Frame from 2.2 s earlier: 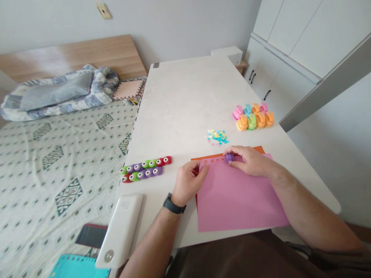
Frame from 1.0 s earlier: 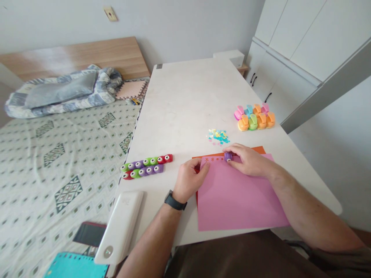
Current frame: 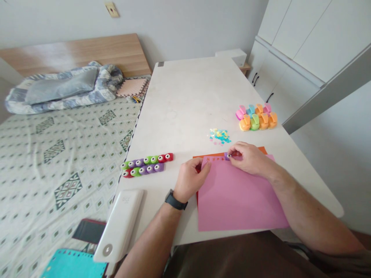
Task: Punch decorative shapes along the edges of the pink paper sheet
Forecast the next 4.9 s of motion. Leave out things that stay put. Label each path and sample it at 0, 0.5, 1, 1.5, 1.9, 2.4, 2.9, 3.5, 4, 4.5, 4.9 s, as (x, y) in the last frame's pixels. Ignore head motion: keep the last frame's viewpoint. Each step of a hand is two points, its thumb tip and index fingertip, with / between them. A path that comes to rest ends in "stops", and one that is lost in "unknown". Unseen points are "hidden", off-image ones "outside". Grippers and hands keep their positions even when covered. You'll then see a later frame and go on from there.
small purple craft punch: (228, 156) (228, 156) (228, 156) (228, 156) (228, 156) (228, 152) (238, 144) (237, 151) (232, 149) (230, 142) (244, 136)
left hand: (210, 163)/(209, 169) (210, 164)/(209, 169) (210, 163)/(208, 171) (210, 164)/(209, 170) (210, 163)/(209, 170) (209, 163)/(206, 171) (209, 163)/(206, 172) (209, 163)/(203, 173) stops
right hand: (233, 158)/(229, 156) (232, 157)/(229, 157) (233, 157)/(230, 157) (232, 158)/(230, 157) (232, 158)/(229, 157) (232, 153)/(230, 152) (240, 146)/(240, 144) (240, 153)/(239, 151) (235, 150)/(234, 150) (234, 145)/(232, 144) (248, 137)/(248, 136)

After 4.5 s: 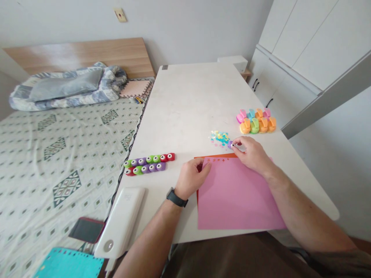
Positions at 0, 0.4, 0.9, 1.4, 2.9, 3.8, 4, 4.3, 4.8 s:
pink paper sheet: (241, 192) (241, 192) (242, 192) (239, 196) (237, 198) (239, 190) stops
small purple craft punch: (231, 144) (244, 139) (246, 136) stops
small red craft punch: (171, 157) (171, 157) (171, 157) (171, 157) (184, 144) (235, 150) (236, 151) (237, 151) (235, 156)
right hand: (234, 147)/(233, 146) (248, 139)/(248, 138) (250, 137)/(248, 135) (242, 136)/(241, 131) (182, 148)/(187, 141) (237, 158)/(231, 148) (238, 159)/(232, 149) (238, 158)/(232, 149) (236, 163)/(229, 152)

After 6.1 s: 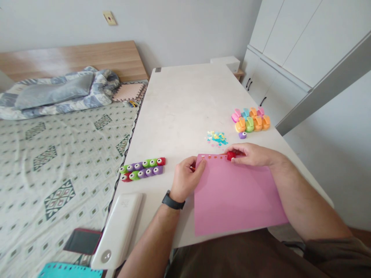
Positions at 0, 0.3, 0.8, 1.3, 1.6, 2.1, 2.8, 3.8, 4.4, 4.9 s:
left hand: (205, 162)/(203, 169) (205, 162)/(203, 169) (205, 162)/(204, 169) (205, 162)/(204, 168) (205, 162)/(203, 170) (204, 159)/(202, 156) (238, 165)/(229, 158) (236, 165)/(229, 157) (208, 165)/(204, 157) (203, 163)/(204, 165)
right hand: (233, 161)/(225, 156) (233, 162)/(227, 159) (231, 162)/(229, 160) (232, 162)/(229, 161) (231, 162)/(230, 160) (231, 161)/(229, 160) (232, 164)/(229, 162) (230, 162)/(226, 161) stops

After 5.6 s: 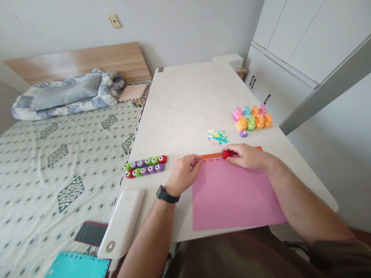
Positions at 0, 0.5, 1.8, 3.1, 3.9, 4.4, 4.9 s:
small red craft punch: (227, 154) (226, 155) (230, 145) (235, 145) (246, 137) (253, 133) (251, 133)
right hand: (228, 160)/(223, 158) (227, 160)/(222, 157) (229, 147)/(226, 145) (228, 146)/(227, 147) unknown

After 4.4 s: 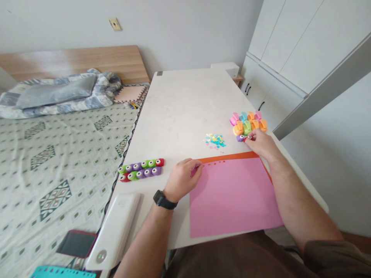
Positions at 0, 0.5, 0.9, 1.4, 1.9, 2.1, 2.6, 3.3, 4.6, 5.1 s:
right hand: (245, 140)/(249, 137) (247, 137)/(249, 136) (245, 140)/(247, 134) (240, 138)/(243, 137) (241, 139)/(245, 134) (246, 133)/(252, 129) (266, 113)/(268, 119) (256, 116)/(261, 116) (246, 124)/(247, 121) (260, 127)/(270, 120)

